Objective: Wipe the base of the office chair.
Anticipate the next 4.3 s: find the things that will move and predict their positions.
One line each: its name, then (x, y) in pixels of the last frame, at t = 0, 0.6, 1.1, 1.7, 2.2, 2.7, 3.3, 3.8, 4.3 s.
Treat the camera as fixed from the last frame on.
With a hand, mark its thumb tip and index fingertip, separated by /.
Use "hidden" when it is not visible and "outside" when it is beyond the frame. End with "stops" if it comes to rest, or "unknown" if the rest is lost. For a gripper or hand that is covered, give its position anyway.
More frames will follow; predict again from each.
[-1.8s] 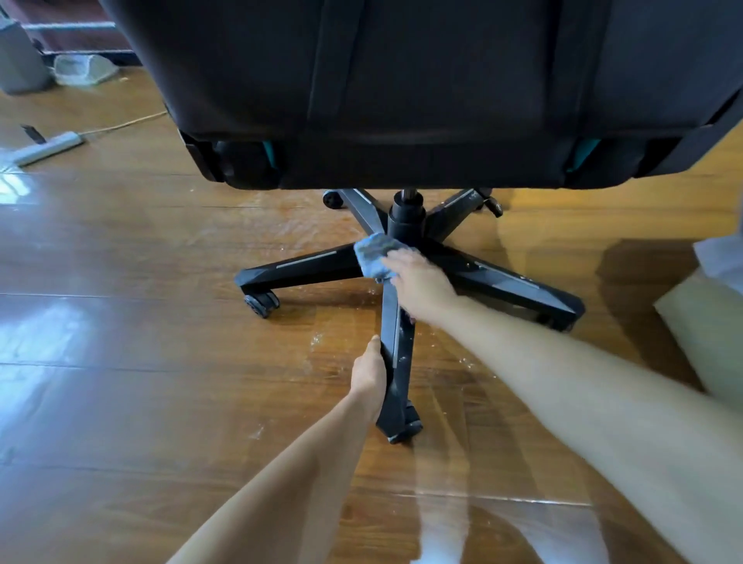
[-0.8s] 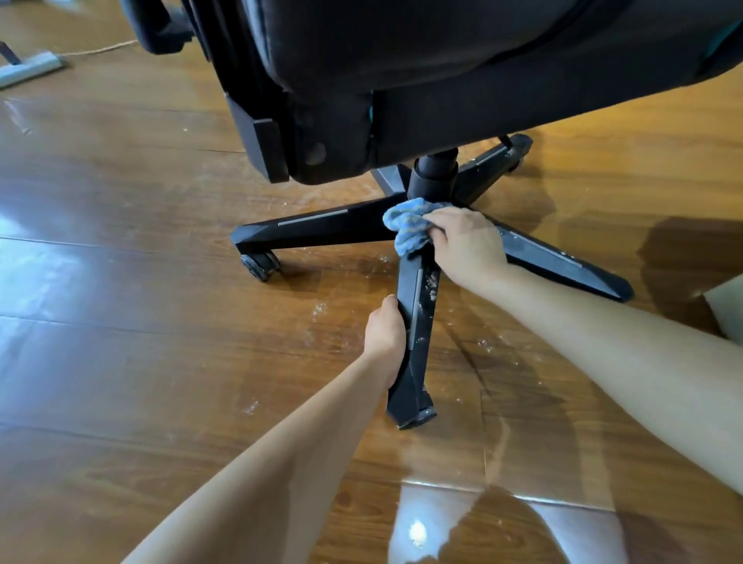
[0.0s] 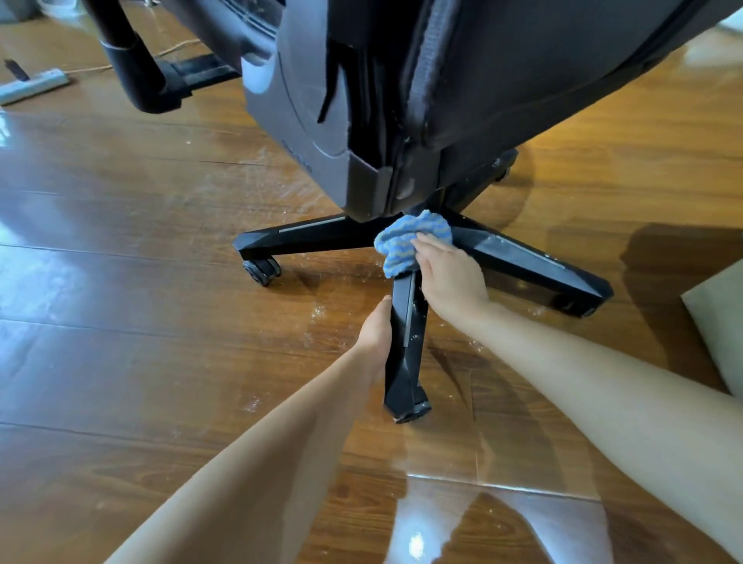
blue striped cleaning cloth: (406, 240) (398, 241) (392, 242) (397, 239) (409, 236) (416, 298) (404, 307) (404, 337) (410, 301)
left hand: (390, 298)/(416, 317) (386, 315)/(391, 343) (384, 318)/(405, 344) (381, 320)/(401, 344) (379, 334)/(397, 349) (378, 336)/(399, 353) (380, 337)/(401, 347) (366, 343)/(387, 351) (378, 308)/(389, 308)
right hand: (425, 255)/(416, 238) (410, 252)/(413, 253) (403, 241)/(407, 243) (408, 244)/(406, 235) (431, 239)/(425, 232) (431, 308)/(423, 302) (416, 334)/(409, 309) (421, 368)/(410, 342) (415, 331)/(406, 315)

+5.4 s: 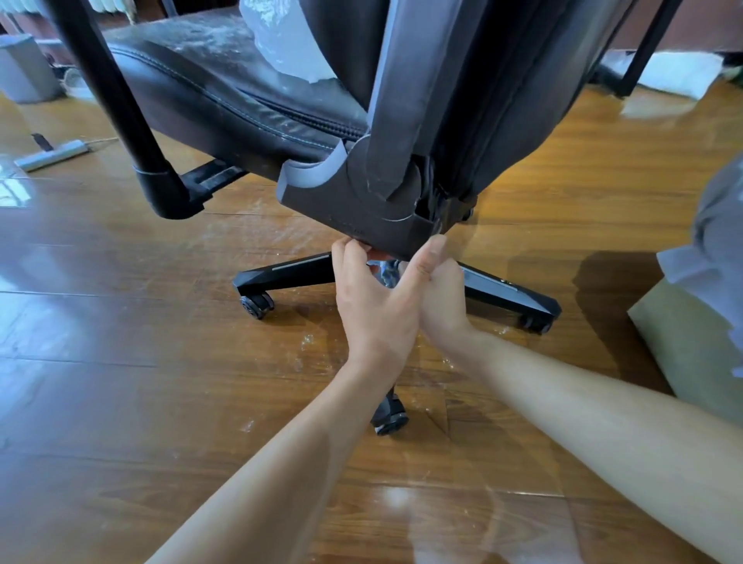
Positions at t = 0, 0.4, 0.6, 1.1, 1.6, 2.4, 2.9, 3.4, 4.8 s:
blue striped cleaning cloth: (381, 286) (380, 271) (378, 279) (355, 269) (378, 242) (372, 263) (373, 272) (365, 302) (365, 284)
black office chair: (395, 151) (386, 151) (390, 142) (398, 124) (387, 136) (393, 139) (388, 150) (386, 164) (386, 152)
left hand: (438, 241)/(400, 245) (328, 224)/(262, 205) unknown

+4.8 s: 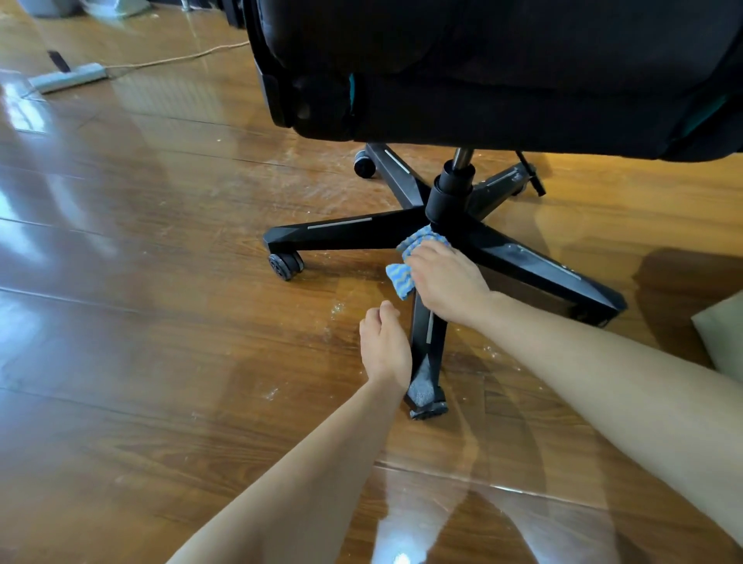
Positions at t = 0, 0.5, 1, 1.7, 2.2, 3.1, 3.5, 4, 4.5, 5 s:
blue striped cleaning cloth: (411, 256) (429, 317) (436, 298) (442, 309) (454, 241) (484, 209) (476, 262) (484, 266) (501, 273) (496, 235)
black office chair: (467, 99) (484, 97) (488, 105) (494, 90) (490, 88) (468, 98) (466, 101) (477, 99) (513, 104) (515, 104)
left hand: (383, 304)/(401, 312) (400, 306)/(413, 323) (407, 305)/(419, 314) (419, 266)/(428, 292) (428, 297)/(412, 288) (384, 332)/(375, 295) (379, 331)/(372, 288) (378, 313)/(375, 280) (396, 281)/(401, 238) (482, 314)/(488, 326)
right hand: (419, 274)/(412, 260) (439, 352)/(430, 325) (444, 326)/(439, 305) (440, 332)/(444, 316) (456, 260)/(453, 260) (509, 200)/(513, 205) (490, 242)/(484, 252) (490, 243)/(508, 258) (496, 247)/(507, 261) (511, 231)/(512, 248)

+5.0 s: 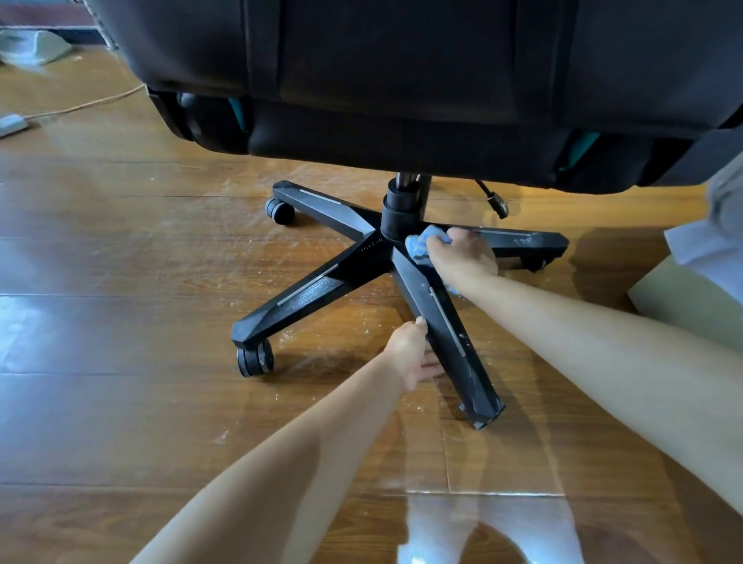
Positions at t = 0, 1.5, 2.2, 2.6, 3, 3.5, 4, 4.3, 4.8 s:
blue striped cleaning cloth: (425, 243) (408, 256) (408, 255) (413, 278) (408, 266) (401, 255) (411, 275) (411, 272) (406, 267)
left hand: (421, 322)/(432, 332) (434, 348)/(428, 333) (435, 344)/(428, 334) (429, 353)/(423, 331) (428, 355)/(428, 334) (424, 365)/(430, 341) (423, 360)/(435, 340) (426, 341)/(435, 336) (410, 325)/(420, 333)
right hand: (437, 238)/(443, 252) (420, 259)/(416, 248) (429, 285)/(415, 246) (443, 312)/(417, 281) (429, 297)/(409, 267) (410, 271)/(391, 251) (426, 298)/(409, 279) (427, 292)/(408, 276) (423, 280)/(405, 265)

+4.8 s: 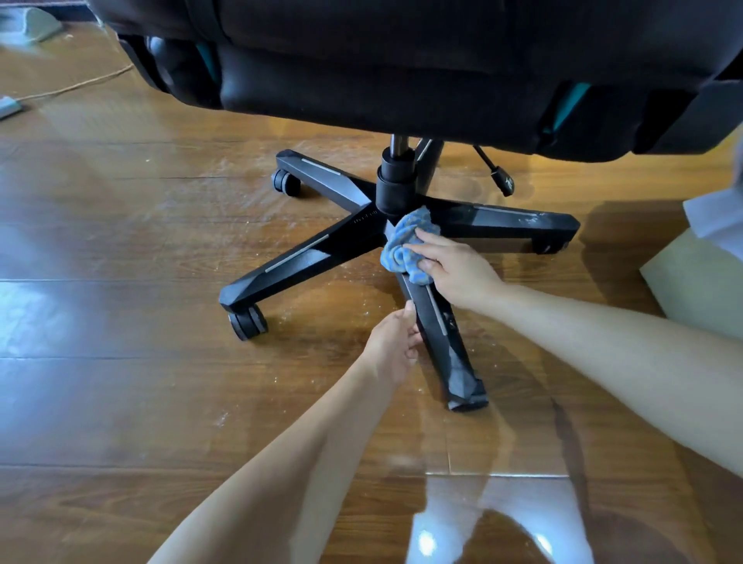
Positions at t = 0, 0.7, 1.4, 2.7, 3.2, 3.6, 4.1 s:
blue striped cleaning cloth: (405, 245) (382, 283) (374, 269) (367, 280) (370, 333) (384, 276) (387, 242)
black office chair: (409, 93) (401, 78) (402, 81) (405, 93) (407, 88) (404, 82) (409, 68)
left hand: (410, 306)/(420, 314) (366, 307)/(381, 303) (362, 309)/(378, 303) (344, 324)/(360, 307) (350, 298)/(360, 284) stops
right hand: (423, 259)/(404, 243) (400, 311)/(386, 284) (396, 294)/(381, 269) (372, 308)/(362, 285) (360, 351)/(370, 326) (384, 295)/(385, 281) (394, 243)/(404, 227)

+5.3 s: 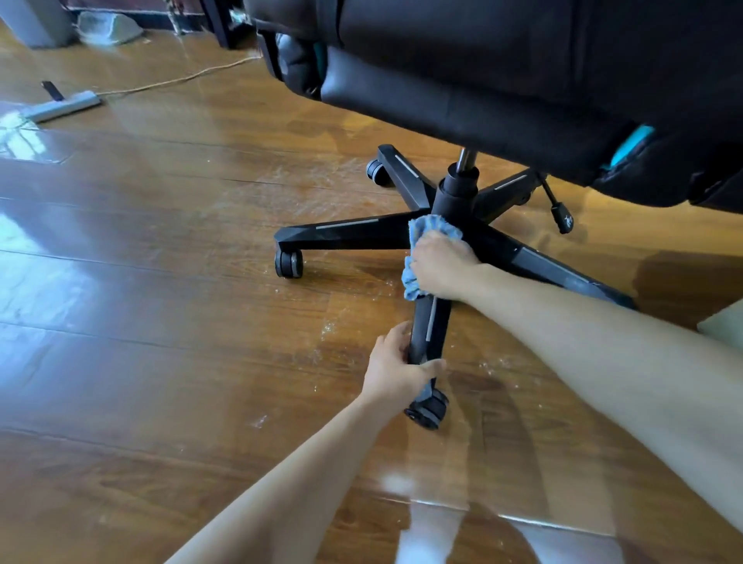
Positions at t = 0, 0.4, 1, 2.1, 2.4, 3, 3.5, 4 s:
blue striped cleaning cloth: (421, 247) (416, 278) (408, 331) (417, 281) (431, 314) (429, 287) (432, 303) (450, 278)
black office chair: (478, 99) (477, 101) (475, 105) (496, 95) (501, 98) (504, 88) stops

